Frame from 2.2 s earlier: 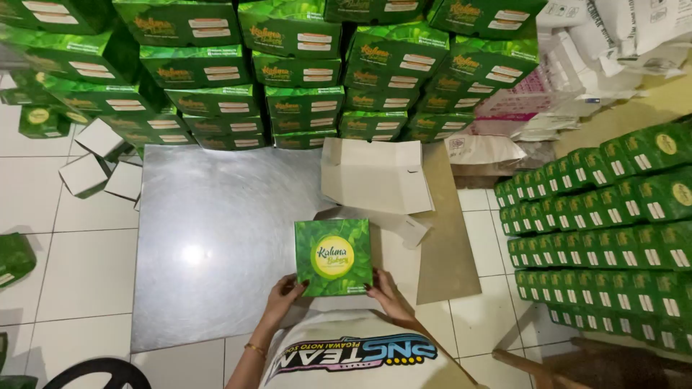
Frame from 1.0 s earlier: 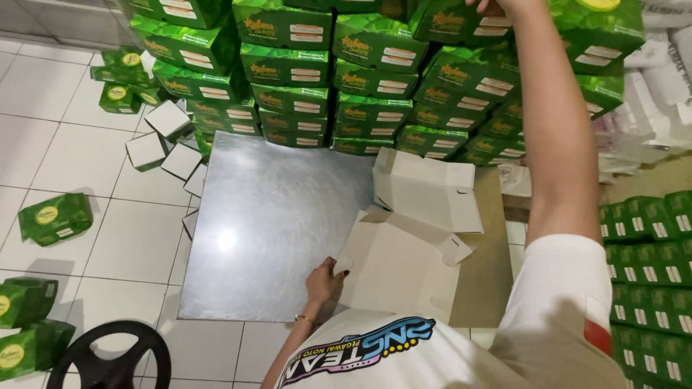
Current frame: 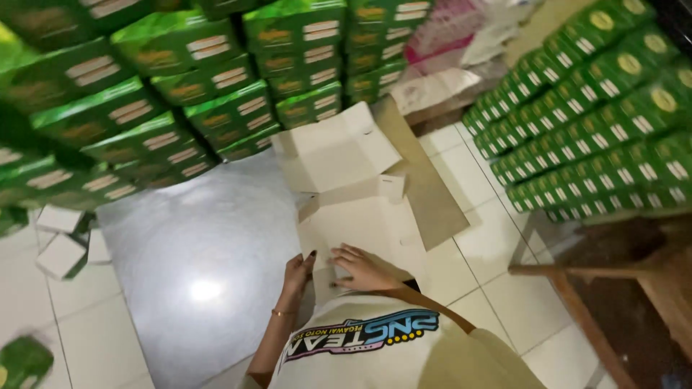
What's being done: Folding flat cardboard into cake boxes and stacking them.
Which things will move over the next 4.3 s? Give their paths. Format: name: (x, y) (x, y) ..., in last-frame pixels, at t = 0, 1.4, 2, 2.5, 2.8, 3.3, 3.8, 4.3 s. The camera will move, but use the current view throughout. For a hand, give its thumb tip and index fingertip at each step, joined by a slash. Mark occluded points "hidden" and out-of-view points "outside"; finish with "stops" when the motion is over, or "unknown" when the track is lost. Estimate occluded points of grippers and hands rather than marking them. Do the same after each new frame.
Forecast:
green cardboard cake box with white inside: (348, 200) (350, 200) (343, 196) (339, 194) (340, 196) (339, 192) (336, 197) (330, 201)
left hand: (314, 253)/(315, 261) (331, 280)/(332, 284) (325, 273)/(327, 274) (325, 263)/(322, 267) (326, 269)/(327, 272) (321, 262)/(313, 259) (369, 287)/(360, 271) (374, 277)/(369, 277)
right hand: (336, 289)/(330, 258) (346, 283)/(343, 274) (342, 273)/(339, 267) (336, 272)/(333, 263) (336, 267)/(329, 257) (379, 241)/(391, 225) (378, 264)/(376, 260) (387, 270)/(392, 263)

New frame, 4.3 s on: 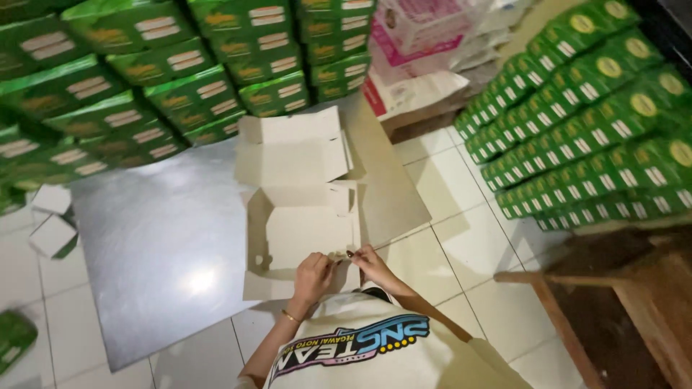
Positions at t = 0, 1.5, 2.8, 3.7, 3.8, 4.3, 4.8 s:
left hand: (333, 265)/(327, 265) (336, 256)/(330, 259) (325, 269)/(322, 270) (327, 257)/(316, 264) (325, 255)/(316, 261) (329, 263)/(313, 254) (314, 227)/(312, 230)
right hand: (353, 258)/(359, 251) (341, 250)/(341, 255) (333, 263)/(339, 267) (333, 259)/(332, 261) (336, 256)/(332, 255) (333, 253)/(334, 252) (321, 220)/(342, 185)

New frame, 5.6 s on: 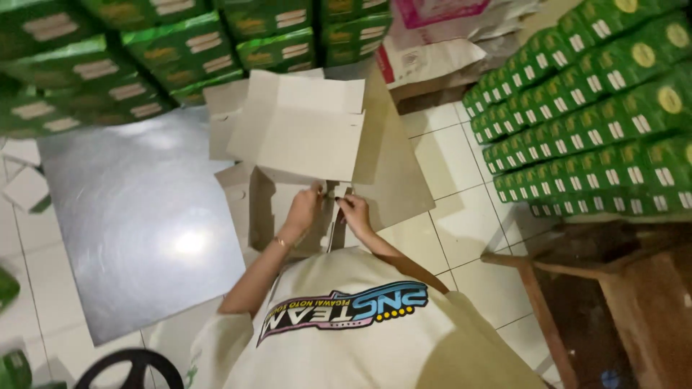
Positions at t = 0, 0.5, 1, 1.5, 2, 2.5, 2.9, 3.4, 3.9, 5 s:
green cardboard cake box with white inside: (297, 168) (293, 165) (294, 169) (295, 174) (302, 175) (304, 179) (303, 183) (302, 184) (297, 184) (288, 184)
left hand: (320, 196)/(320, 190) (316, 195)/(318, 187) (314, 200)/(318, 192) (314, 202)/(318, 188) (320, 207)/(321, 186) (318, 207)/(323, 198) (315, 206)/(323, 207) (325, 197)/(324, 205) (319, 204)/(316, 206) (244, 202)/(243, 200)
right hand: (339, 198)/(337, 203) (325, 195)/(326, 202) (327, 192)/(324, 195) (324, 195)/(324, 200) (331, 194)/(329, 196) (329, 195)/(325, 195) (319, 198)/(325, 203) (325, 210)/(330, 203) (323, 213)/(327, 202) (321, 199)/(323, 193)

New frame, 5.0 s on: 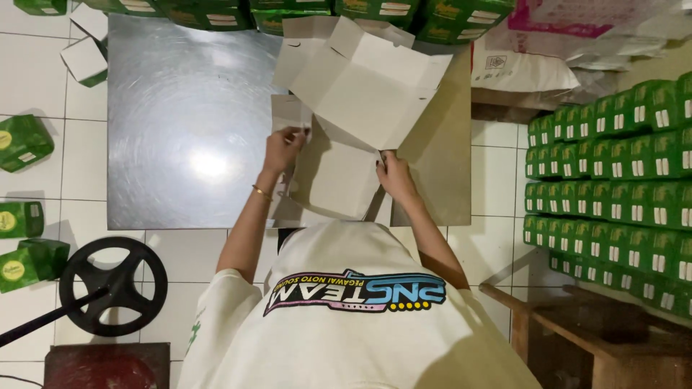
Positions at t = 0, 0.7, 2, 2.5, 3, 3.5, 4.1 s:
green cardboard cake box with white inside: (351, 132) (352, 135) (383, 145) (385, 141) (385, 129) (378, 130) (360, 139)
left hand: (300, 134)/(299, 131) (307, 140)/(304, 145) (326, 147)/(321, 155) (328, 146)/(329, 153) (337, 137)/(325, 137) (330, 141)/(322, 141) (302, 117)/(296, 102)
right hand: (379, 161)/(384, 155) (316, 157)/(321, 152) (324, 174)/(325, 169) (338, 148)/(333, 146) (344, 140)/(342, 133) (338, 144)/(335, 137) (326, 167)/(326, 160)

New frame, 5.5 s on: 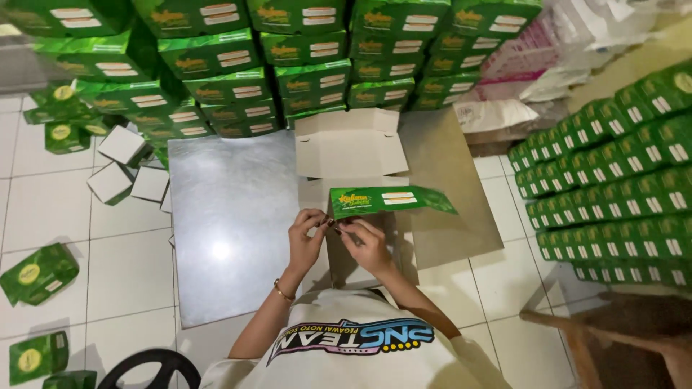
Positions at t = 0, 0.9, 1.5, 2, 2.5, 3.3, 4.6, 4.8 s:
green cardboard cake box with white inside: (376, 221) (382, 215) (345, 204) (342, 211) (343, 219) (346, 218) (345, 211) (345, 208)
left hand: (326, 224)/(327, 218) (345, 231)/(331, 217) (295, 208)/(289, 206) (304, 194)/(285, 189) (343, 225)/(325, 200) (377, 217)/(371, 202) (379, 213)/(378, 201) (379, 211)/(379, 200)
right hand: (342, 232)/(344, 225) (343, 227)/(346, 209) (365, 227)/(365, 220) (393, 198)/(391, 182) (387, 215)/(376, 205) (396, 204)/(393, 197) (403, 202)/(400, 196) (403, 206)/(397, 198)

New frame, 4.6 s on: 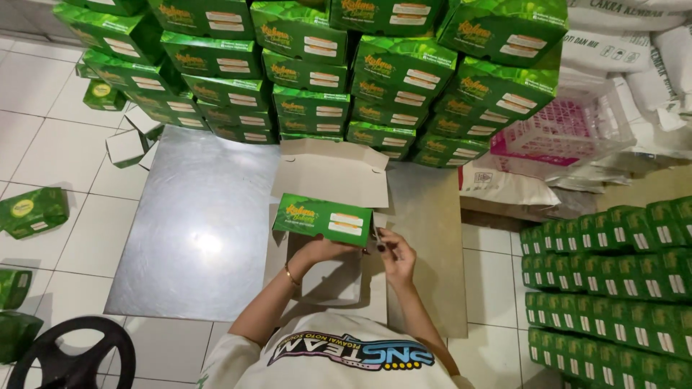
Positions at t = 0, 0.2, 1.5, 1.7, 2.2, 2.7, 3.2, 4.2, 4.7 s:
green cardboard cake box with white inside: (324, 238) (324, 235) (339, 243) (328, 254) (332, 261) (339, 254) (329, 226) hidden hidden
left hand: (358, 249)/(361, 237) (358, 248)/(362, 237) (295, 267)/(295, 248) (285, 255)/(292, 245) (306, 262)/(294, 249) (312, 283)/(295, 241) (301, 256)/(279, 234) unknown
right hand: (382, 246)/(381, 239) (378, 250)/(376, 241) (380, 241)/(376, 226) (390, 252)/(375, 236) (383, 263)/(375, 249) (367, 289)/(374, 252) (358, 266)/(376, 234) (333, 277)/(343, 247) (330, 275)/(336, 247)

